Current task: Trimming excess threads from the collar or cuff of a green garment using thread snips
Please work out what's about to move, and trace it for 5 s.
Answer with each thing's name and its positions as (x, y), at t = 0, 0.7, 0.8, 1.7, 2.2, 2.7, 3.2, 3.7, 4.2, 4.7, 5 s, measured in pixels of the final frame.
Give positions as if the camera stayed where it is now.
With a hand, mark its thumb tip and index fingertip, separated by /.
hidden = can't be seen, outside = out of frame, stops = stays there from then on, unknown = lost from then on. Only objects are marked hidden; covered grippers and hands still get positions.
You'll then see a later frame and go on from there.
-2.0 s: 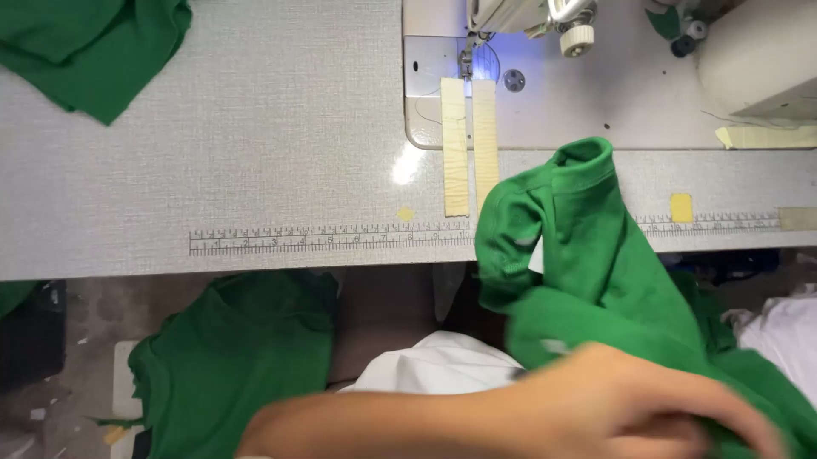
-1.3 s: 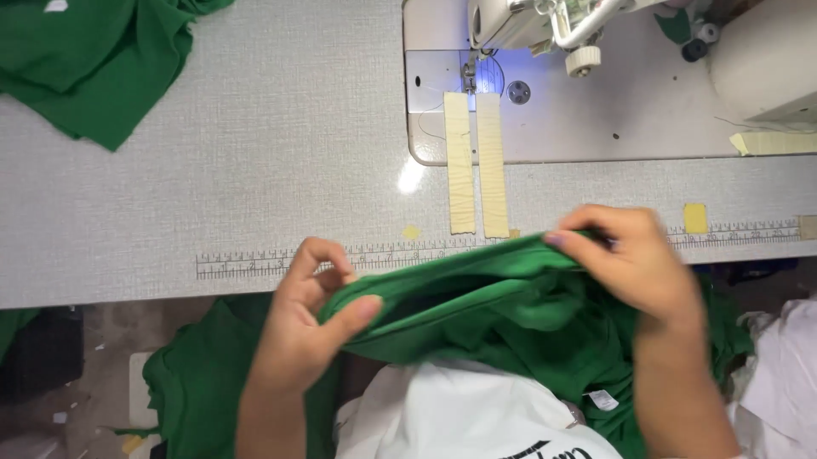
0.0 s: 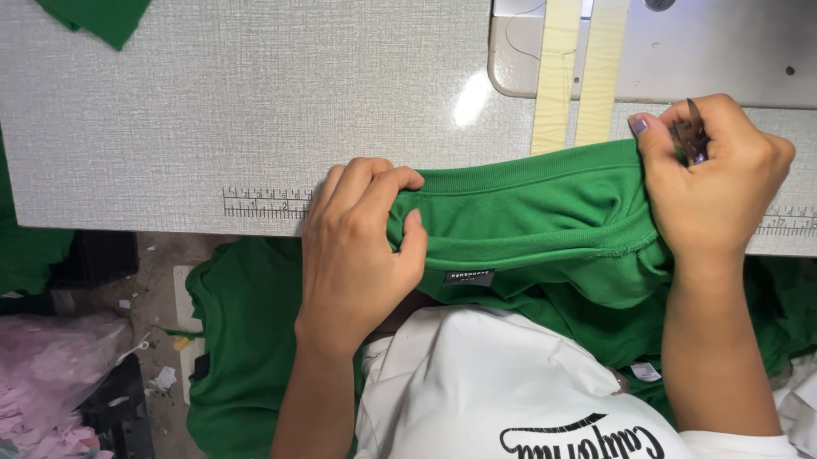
green T-shirt: (555, 255) (606, 260) (606, 241) (611, 283) (614, 283) (610, 272) (654, 284) (671, 295) (659, 304) (592, 340) (600, 297)
purple thread snips: (694, 140) (736, 313) (608, 314) outside outside (810, 193) hidden hidden hidden hidden (718, 254)
left hand: (407, 213)/(415, 187) (624, 153)/(577, 188) (619, 154)/(571, 188) (546, 155)/(550, 183) (517, 237)/(514, 203) (515, 199)/(512, 175) (504, 235)/(511, 225) (450, 261)/(442, 259) (452, 272)/(462, 274) (564, 296)/(577, 296) (490, 291)/(500, 270)
right hand: (645, 116)/(665, 128) (665, 251)/(656, 244) (568, 290)/(581, 259) (766, 238)/(770, 219) (769, 221)/(777, 204) (761, 186)/(769, 167) outside outside outside (610, 285)/(585, 253) (655, 249)/(653, 282)

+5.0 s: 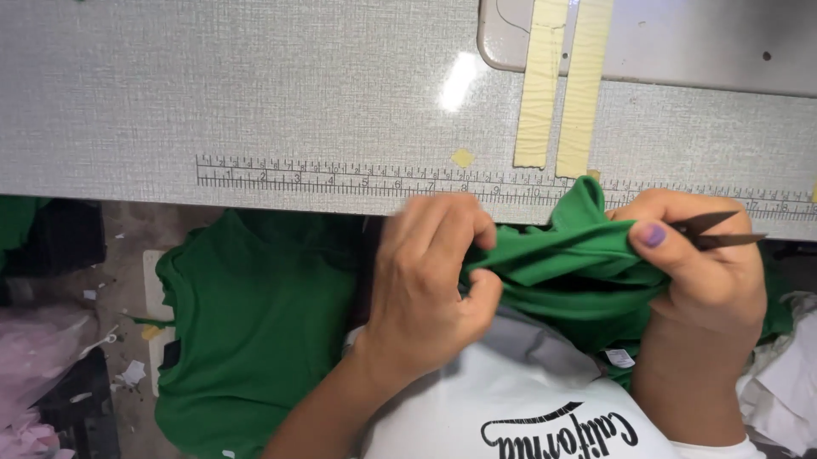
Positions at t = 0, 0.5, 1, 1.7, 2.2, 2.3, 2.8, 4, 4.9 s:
green T-shirt: (581, 274) (588, 281) (578, 276) (578, 272) (650, 335) (634, 307) (597, 279) (611, 234) (618, 231)
purple thread snips: (696, 231) (727, 222) (716, 219) (674, 228) (779, 314) (762, 315) (774, 249) (663, 326) (658, 327)
left hand: (472, 269)/(482, 246) (480, 271)/(485, 263) (491, 263)/(481, 243) (500, 291)/(502, 264) (631, 301)/(617, 275) (624, 265)/(590, 296) (513, 176)/(480, 227) (593, 233)/(594, 242) (603, 232)/(613, 259)
right hand: (636, 226)/(632, 261) (673, 207)/(650, 225) (659, 185)/(653, 207) (630, 188)/(628, 203) (740, 334)/(742, 295) (679, 310)/(711, 272) (726, 244)/(699, 230) (695, 318)/(621, 257) (687, 302)/(617, 275)

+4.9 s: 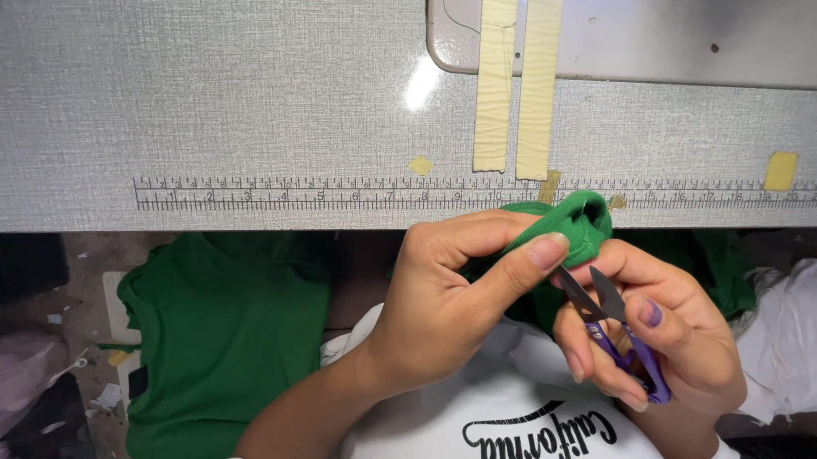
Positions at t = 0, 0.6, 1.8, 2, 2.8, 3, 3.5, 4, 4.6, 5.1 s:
green T-shirt: (571, 242) (546, 254) (538, 250) (541, 245) (533, 243) (536, 233) (546, 229) (542, 228) (512, 243) (532, 215)
purple thread snips: (617, 334) (626, 240) (640, 157) (647, 146) (595, 343) (549, 321) (547, 316) (548, 315) (557, 230) (554, 307)
left hand: (555, 245)/(568, 270) (531, 221)/(560, 209) (468, 221)/(496, 194) (460, 232)/(485, 206) (470, 242)/(494, 203) (476, 246)/(501, 208) (475, 246)/(501, 211) (477, 243)/(507, 208) (478, 212)/(502, 187) (481, 238)/(505, 193)
right hand: (642, 308)/(576, 282) (615, 237)/(614, 153) (611, 152)/(615, 115) (619, 145)/(622, 108) (621, 325)/(581, 250) (565, 306)/(526, 279) (555, 291)/(520, 280) (555, 289)/(524, 279) (538, 222)/(532, 205) (570, 284)/(526, 256)

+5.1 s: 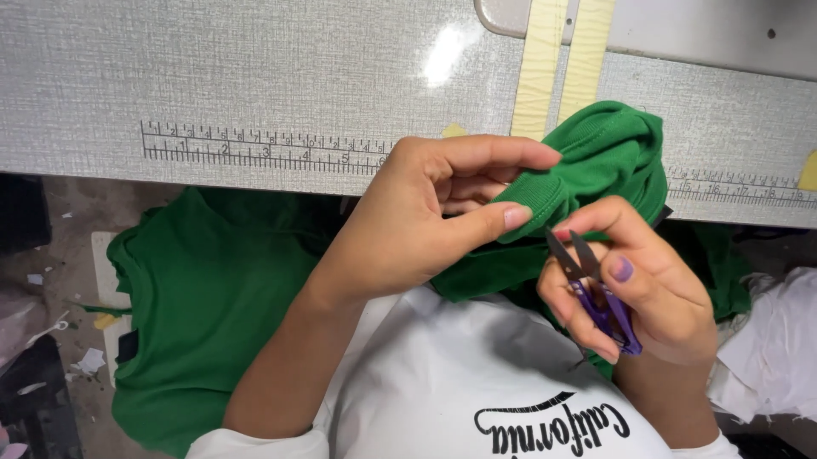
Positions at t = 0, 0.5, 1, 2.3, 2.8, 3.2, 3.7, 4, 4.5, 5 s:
green T-shirt: (581, 191) (579, 198) (580, 198) (588, 222) (594, 243) (590, 245) (608, 221) (602, 211) stops
purple thread snips: (594, 291) (590, 290) (592, 287) (641, 301) (615, 304) (596, 306) (575, 308) (576, 291) stops
left hand: (522, 214)/(552, 166) (525, 226)/(563, 180) (527, 221)/(566, 185) (527, 228)/(564, 206) (514, 208)/(543, 176) (517, 212)/(547, 173) (543, 222)/(580, 180) (543, 217)/(576, 180) (549, 219)/(580, 190) (554, 218)/(579, 188)
right hand: (615, 267)/(565, 236) (610, 262)/(565, 247) (609, 257)/(566, 243) (688, 290)/(600, 272) unknown

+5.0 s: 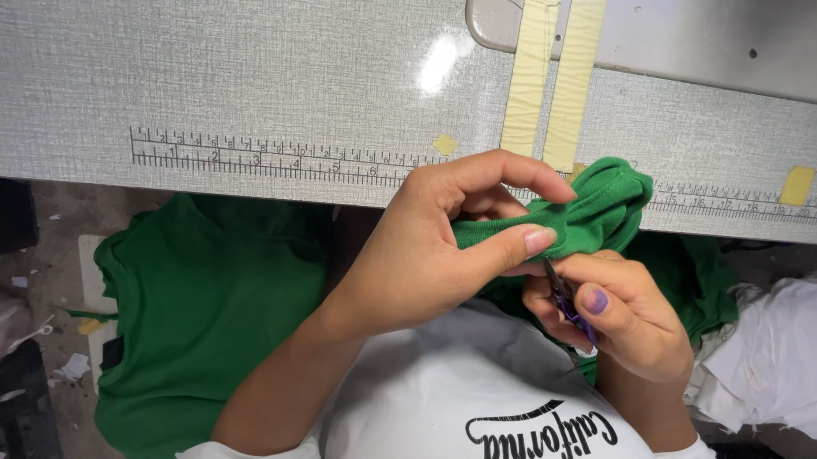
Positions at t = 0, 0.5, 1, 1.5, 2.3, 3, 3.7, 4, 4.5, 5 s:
purple thread snips: (568, 303) (566, 286) (576, 297) (558, 294) (563, 297) (559, 301) (570, 306) (575, 320) stops
left hand: (540, 233)/(564, 205) (540, 236)/(545, 211) (529, 228)/(552, 186) (531, 225)/(564, 186) (522, 237)/(580, 186) (529, 256)/(579, 213) (528, 258)/(581, 218) (523, 253)/(577, 212) (530, 248)/(580, 210) (530, 248)/(577, 211)
right hand: (586, 289)/(547, 312) (576, 273)/(541, 289) (604, 285)/(527, 271) (584, 283)/(509, 282) (590, 282)/(515, 283) (570, 307)/(537, 308) (585, 309)/(542, 313) (606, 319)/(543, 307) (599, 295)/(526, 306) (598, 293)/(527, 306)

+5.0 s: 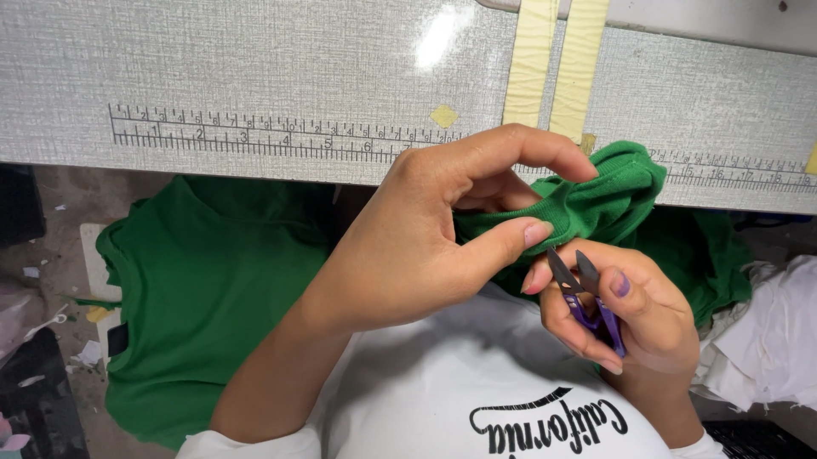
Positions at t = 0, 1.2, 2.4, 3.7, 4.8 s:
purple thread snips: (587, 300) (591, 301) (588, 298) (604, 294) (619, 268)
left hand: (533, 226)/(584, 183) (536, 228)/(585, 186) (537, 230)/(579, 192) (560, 229)/(573, 201) (557, 219)/(560, 200)
right hand: (606, 272)/(531, 287) (623, 277)/(543, 289) (613, 273)/(535, 282) (639, 271)/(556, 276) (598, 232)/(598, 237)

